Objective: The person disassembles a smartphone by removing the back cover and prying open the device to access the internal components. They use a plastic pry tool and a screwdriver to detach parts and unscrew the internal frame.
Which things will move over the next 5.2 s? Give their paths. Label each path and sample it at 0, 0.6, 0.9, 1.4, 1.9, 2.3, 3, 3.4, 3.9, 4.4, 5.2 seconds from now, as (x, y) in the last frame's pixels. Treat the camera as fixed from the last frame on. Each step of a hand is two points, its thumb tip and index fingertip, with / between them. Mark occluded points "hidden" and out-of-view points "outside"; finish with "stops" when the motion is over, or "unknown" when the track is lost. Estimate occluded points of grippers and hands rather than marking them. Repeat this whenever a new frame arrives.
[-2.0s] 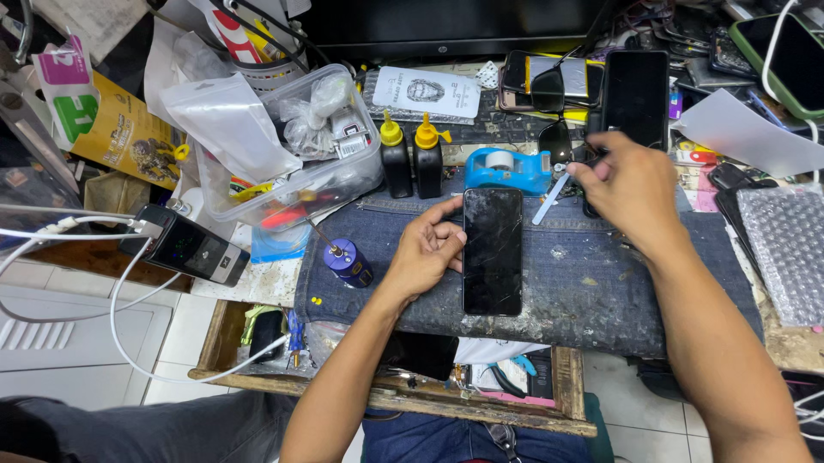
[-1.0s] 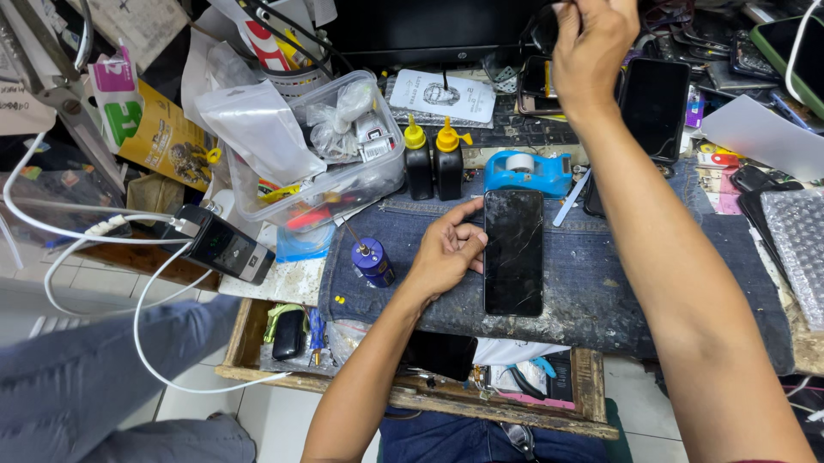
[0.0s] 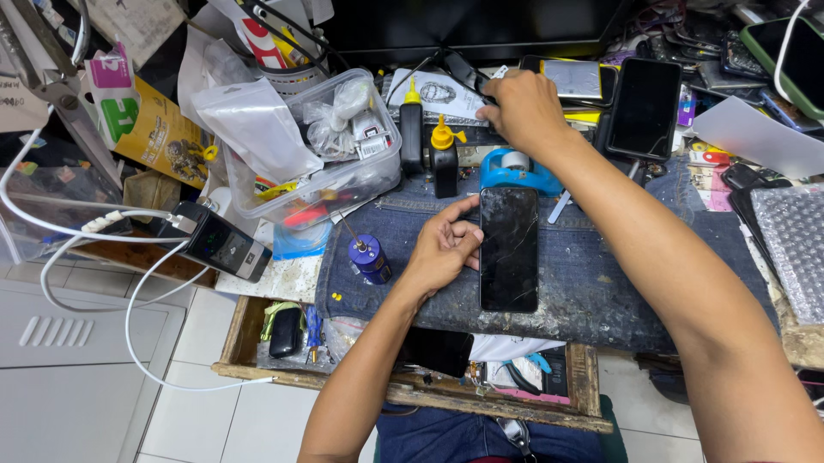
smartphone with cracked screen: (509, 250) (509, 249) (511, 248) (513, 250) (515, 241) (518, 245) (521, 248) (528, 251) (514, 242) stops
black sunglasses: (461, 72) hidden hidden hidden (470, 91) stops
black glue bottle with yellow nozzle: (412, 131) (411, 131) (405, 135) (421, 163) stops
left hand: (482, 234)/(479, 199) (482, 234)/(480, 198) (485, 233)/(482, 196) (485, 235)/(483, 198) (485, 230)/(480, 191) (487, 230)/(486, 198) (491, 237)/(488, 202) (502, 246)/(494, 205) (505, 241)/(522, 222) (490, 228)/(513, 209) (488, 228)/(514, 214)
right hand: (477, 116)/(484, 91) (408, 85)/(425, 85) (387, 94)/(394, 90) (411, 133)/(408, 118) (542, 253)/(532, 237) (547, 267)/(528, 251) (547, 274)/(553, 243) (549, 280)/(563, 250) (500, 301)/(514, 274) (541, 276)/(532, 245) (549, 278)/(535, 250)

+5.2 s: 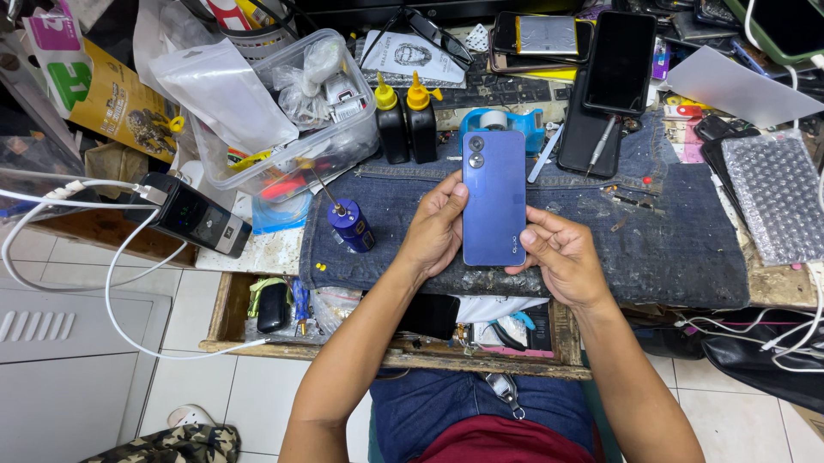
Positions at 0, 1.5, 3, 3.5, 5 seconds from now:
smartphone with cracked screen: (494, 198) (501, 187) (465, 207) (465, 206) (473, 201)
left hand: (464, 183)/(490, 168) (482, 196)/(485, 182) (442, 206)/(510, 215) (444, 184)/(481, 167) (460, 181)/(467, 162)
right hand: (526, 231)/(512, 205) (507, 248)/(497, 224) (587, 320)/(571, 317) (625, 330)/(624, 318) (609, 345)/(600, 333)

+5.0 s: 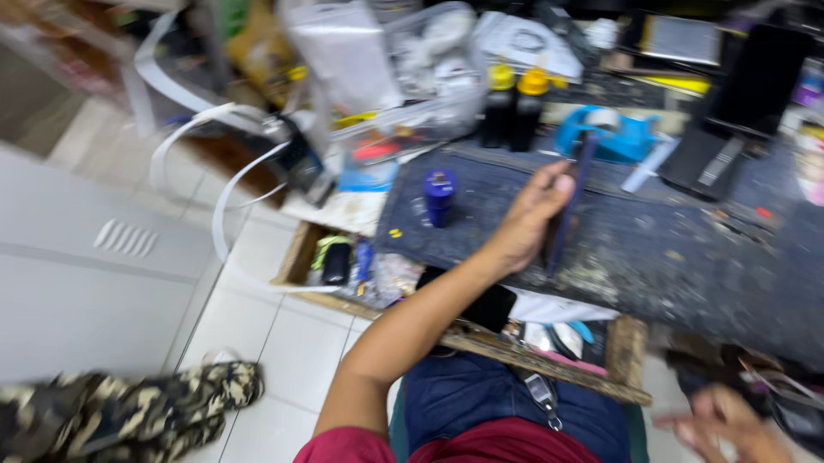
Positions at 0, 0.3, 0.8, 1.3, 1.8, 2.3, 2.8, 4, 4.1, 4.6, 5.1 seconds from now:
smartphone with cracked screen: (570, 206) (576, 218) (578, 218) (570, 213) (578, 218) (580, 208) (590, 224) (615, 227) (624, 232) (596, 205) (561, 193)
left hand: (565, 182)/(573, 165) (580, 197)/(584, 178) (589, 202)/(581, 178) (592, 205)/(560, 157) (596, 208)/(568, 156) (572, 200)/(605, 190) (557, 191)/(569, 172) (513, 178)/(509, 156) (515, 178)/(509, 146) (608, 259)/(580, 154) (578, 205)/(549, 137)
right hand: (690, 389)/(682, 374) (652, 211)/(663, 200) (633, 191)/(646, 187) (624, 198)/(633, 191) (643, 197)/(642, 204) (556, 278)/(633, 191) (550, 278)/(651, 192) (583, 283)/(672, 192) (602, 293)/(685, 200) (619, 238)/(643, 166) (572, 257)/(578, 198)

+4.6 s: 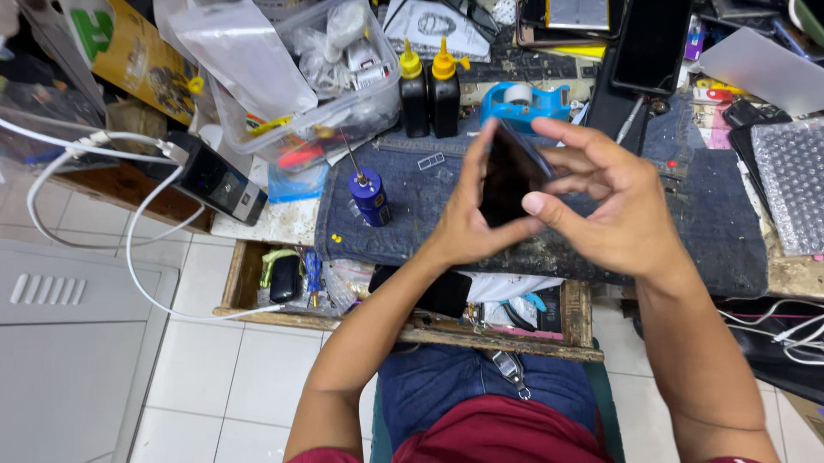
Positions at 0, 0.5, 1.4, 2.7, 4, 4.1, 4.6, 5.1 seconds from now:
smartphone with cracked screen: (512, 174) (482, 165) (488, 161) (477, 163) (512, 187) (511, 192) (522, 238) (548, 202)
left hand: (533, 223)/(490, 125) (499, 175)/(462, 111) (506, 191)/(457, 121) (483, 174)/(451, 106) (532, 229)/(496, 133) (530, 232)/(501, 144) (527, 264)/(516, 190) (523, 230)/(498, 134)
right hand: (538, 203)/(546, 129) (502, 226)/(499, 168) (505, 205)/(519, 174) (495, 211)/(504, 166) (558, 192)/(559, 166) (561, 203)/(563, 180) (575, 260)/(542, 201) (610, 212)/(605, 188)

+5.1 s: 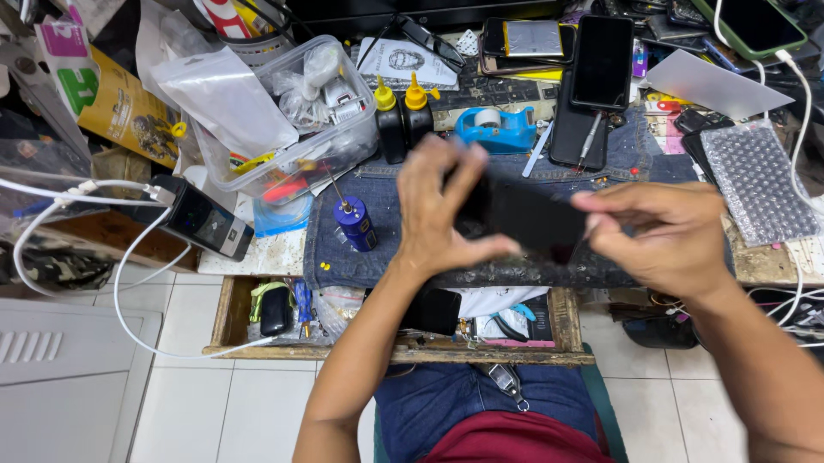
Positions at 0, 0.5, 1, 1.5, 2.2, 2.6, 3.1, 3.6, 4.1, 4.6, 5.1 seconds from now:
smartphone with cracked screen: (528, 216) (473, 180) (484, 188) (514, 207) (524, 217) (529, 229) (537, 258) (531, 251) (472, 177) (503, 189) (498, 189)
left hand: (508, 244)/(476, 157) (510, 226)/(446, 138) (499, 251)/(467, 143) (512, 271)/(503, 160) (501, 270)/(527, 193) (494, 268)/(538, 216) (497, 266)/(548, 236) (512, 246)/(567, 257) (504, 219)/(450, 151) (497, 236)/(481, 160) (500, 238)/(477, 160)
right hand: (586, 220)/(579, 199) (509, 257)/(512, 247) (507, 260)/(514, 231) (531, 229)/(543, 192) (577, 225)/(574, 214) (583, 248)/(580, 239) (582, 268)/(565, 250) (578, 279)/(583, 271) (521, 255)/(529, 192) (504, 262)/(517, 197) (507, 261)/(513, 196)

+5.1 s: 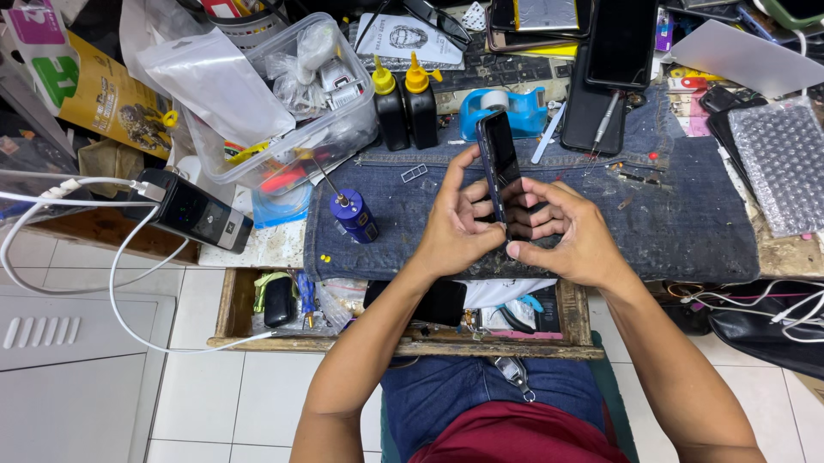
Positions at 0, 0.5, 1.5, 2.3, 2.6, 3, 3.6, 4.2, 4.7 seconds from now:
smartphone with cracked screen: (503, 176) (502, 178) (485, 194) (479, 194) (486, 192) (499, 185) (521, 173) (537, 190) (536, 190)
left hand: (506, 228)/(481, 145) (506, 228)/(481, 145) (482, 208)/(454, 137) (470, 196)/(449, 137) (467, 192)/(445, 128) (467, 192)/(445, 125) (458, 188)/(440, 124) (448, 185)/(424, 125) (463, 187)/(467, 152)
right hand: (513, 251)/(520, 183) (514, 251)/(516, 183) (514, 257)/(503, 198) (511, 249)/(500, 196) (523, 235)/(502, 196) (534, 229)/(507, 199) (565, 212)/(521, 190) (551, 222)/(535, 181) (549, 220)/(534, 179)

